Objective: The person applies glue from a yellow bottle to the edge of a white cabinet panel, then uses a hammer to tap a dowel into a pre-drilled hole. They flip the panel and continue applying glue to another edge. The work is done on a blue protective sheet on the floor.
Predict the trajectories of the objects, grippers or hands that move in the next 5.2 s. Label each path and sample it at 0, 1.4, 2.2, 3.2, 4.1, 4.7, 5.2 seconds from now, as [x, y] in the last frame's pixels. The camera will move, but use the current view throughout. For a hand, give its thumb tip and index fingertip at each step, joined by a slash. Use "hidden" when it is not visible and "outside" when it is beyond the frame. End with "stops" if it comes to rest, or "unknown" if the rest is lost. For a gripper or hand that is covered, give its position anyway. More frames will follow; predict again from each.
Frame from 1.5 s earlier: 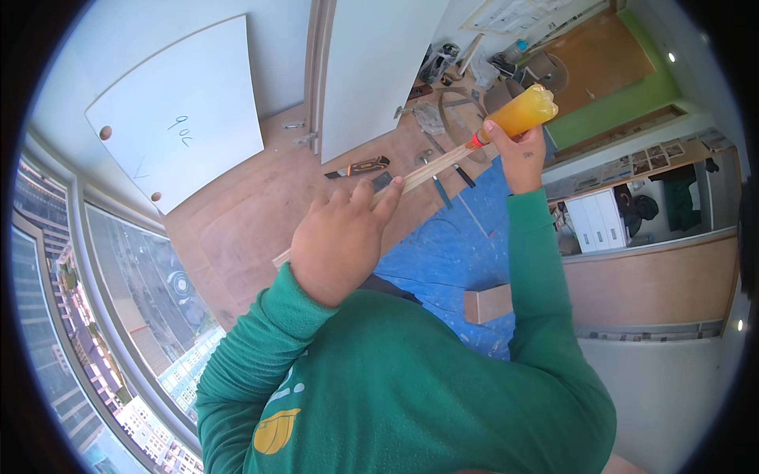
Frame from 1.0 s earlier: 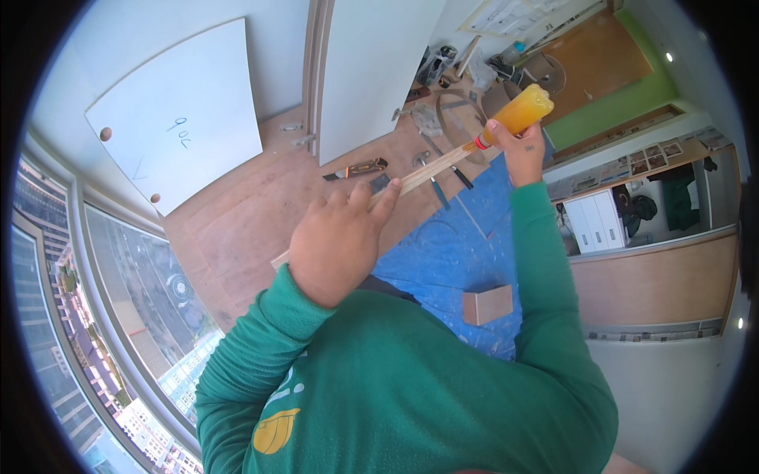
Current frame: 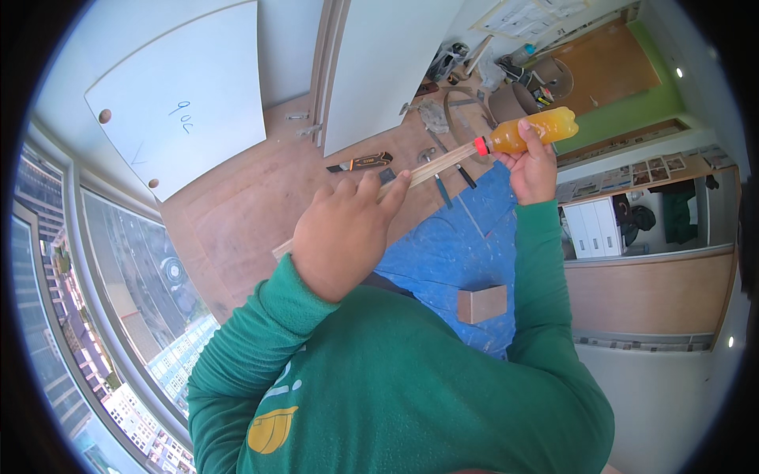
yellow glue bottle with red cap: [529, 132] [522, 124] [519, 113] [517, 111] [507, 119] [522, 124] [506, 119]
white cabinet panel with plywood edge: [400, 186] [398, 184] [397, 183] [400, 183] [399, 181] [393, 177] [386, 174]
left hand: [365, 215]/[402, 172] [365, 210]/[401, 167] [363, 209]/[400, 167] [363, 210]/[399, 168] [361, 206]/[397, 166] [359, 203]/[395, 161] [358, 198]/[392, 156]
right hand: [525, 122]/[520, 121] [496, 123]/[509, 115] [490, 117]/[503, 108] [488, 115]/[502, 105] [478, 126]/[488, 114] [523, 114]/[513, 108] [502, 108]/[498, 108]

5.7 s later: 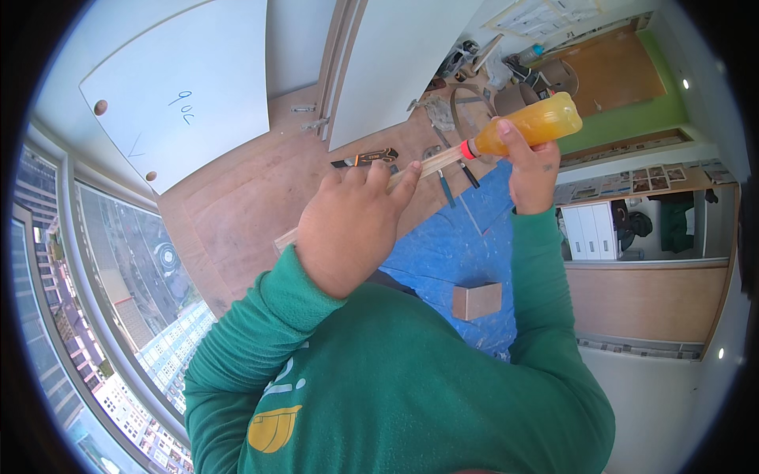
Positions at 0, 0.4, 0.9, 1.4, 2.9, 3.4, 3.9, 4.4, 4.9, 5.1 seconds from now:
yellow glue bottle with red cap: [524, 127] [526, 122] [530, 126] [530, 129] [521, 126] [523, 123] [519, 132] [519, 128] [524, 178] [479, 232]
white cabinet panel with plywood edge: [404, 181] [407, 184] [410, 188] [413, 191] [414, 191] [412, 187] [414, 186] [416, 191] stops
left hand: [384, 200]/[411, 163] [377, 209]/[413, 167] [376, 212]/[414, 170] [377, 215]/[415, 173] [392, 213]/[417, 177] [379, 212]/[415, 172] [376, 211]/[413, 171] [374, 213]/[412, 174] [372, 210]/[412, 173] [371, 208]/[414, 171]
right hand: [502, 123]/[510, 116] [495, 124]/[510, 116] [501, 128]/[512, 118] [500, 130]/[512, 121] [488, 130]/[502, 119] [493, 124]/[506, 114] [489, 132]/[501, 119] [488, 132]/[504, 119] [523, 166]/[523, 166] [481, 219]/[472, 221]

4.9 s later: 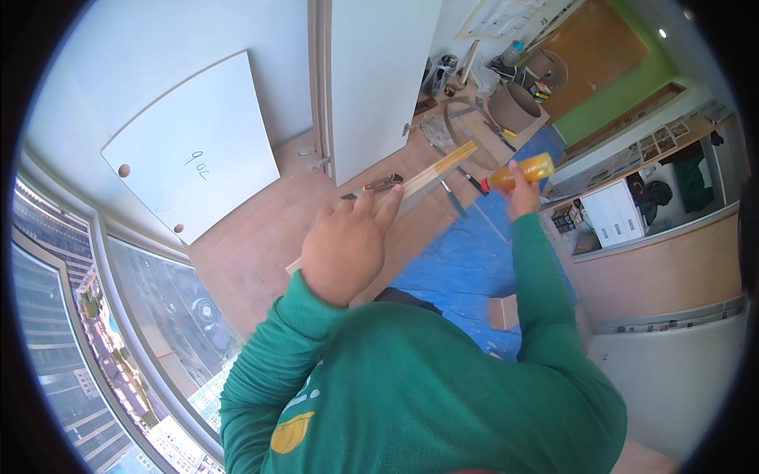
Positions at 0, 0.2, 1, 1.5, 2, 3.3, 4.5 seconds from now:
yellow glue bottle with red cap: [519, 173] [493, 237] [487, 189] [508, 183] [518, 172] [506, 153] [487, 145]
white cabinet panel with plywood edge: [401, 203] [404, 204] [408, 207] [403, 210] [404, 212] [381, 226] [364, 218]
left hand: [364, 227]/[394, 189] [363, 225]/[395, 186] [364, 218]/[360, 181] [365, 219]/[348, 194] [366, 224]/[346, 203] [336, 272]/[325, 259] [339, 272]/[319, 249]
right hand: [515, 162]/[516, 163] [492, 224]/[484, 228] [499, 183]/[478, 178] [518, 179]/[500, 172] [526, 170]/[507, 161] [505, 141]/[490, 148] [457, 147]/[465, 149]

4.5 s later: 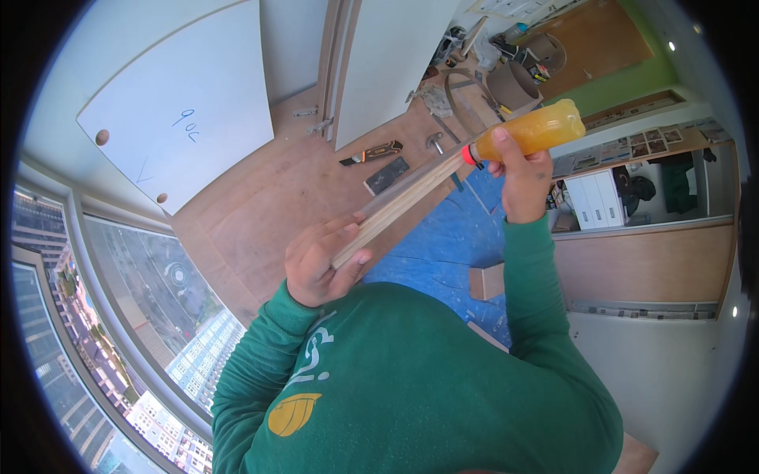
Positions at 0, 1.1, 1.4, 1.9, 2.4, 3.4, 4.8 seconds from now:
yellow glue bottle with red cap: [525, 134] [518, 121] [520, 116] [524, 122] [523, 125] [522, 110] [524, 111]
right hand: [498, 131]/[501, 133] [476, 129]/[485, 128] [479, 124]/[487, 123] [486, 129]/[496, 127] [486, 131]/[493, 127] [484, 118]/[491, 117] [496, 112]/[501, 114]

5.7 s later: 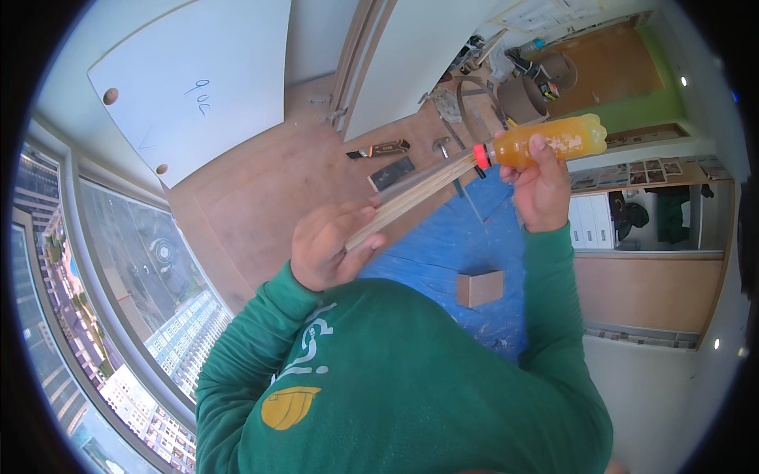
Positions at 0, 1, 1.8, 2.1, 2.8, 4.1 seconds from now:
yellow glue bottle with red cap: [542, 143] [533, 148] [530, 137] [522, 136] [532, 138] [520, 147]
right hand: [540, 134]/[521, 132] [505, 147]/[506, 145] [495, 140]/[495, 139] [485, 141]/[487, 141] [518, 132]/[506, 134] [484, 149]/[488, 148]

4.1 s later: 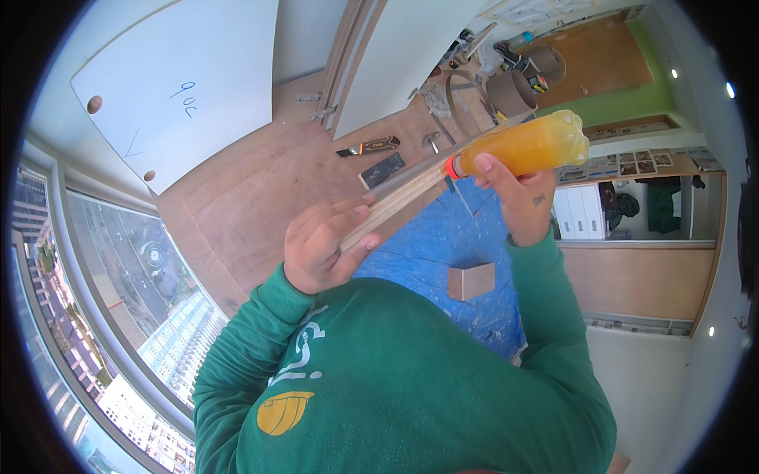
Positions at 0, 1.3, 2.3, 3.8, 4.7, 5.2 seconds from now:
yellow glue bottle with red cap: [519, 148] [522, 132] [528, 131] [509, 139] [508, 152] [528, 133]
right hand: [484, 151]/[487, 149] [490, 134]/[494, 134] [513, 128]/[498, 128] [470, 147]/[473, 144] [469, 160]/[472, 145] [507, 131]/[504, 132]

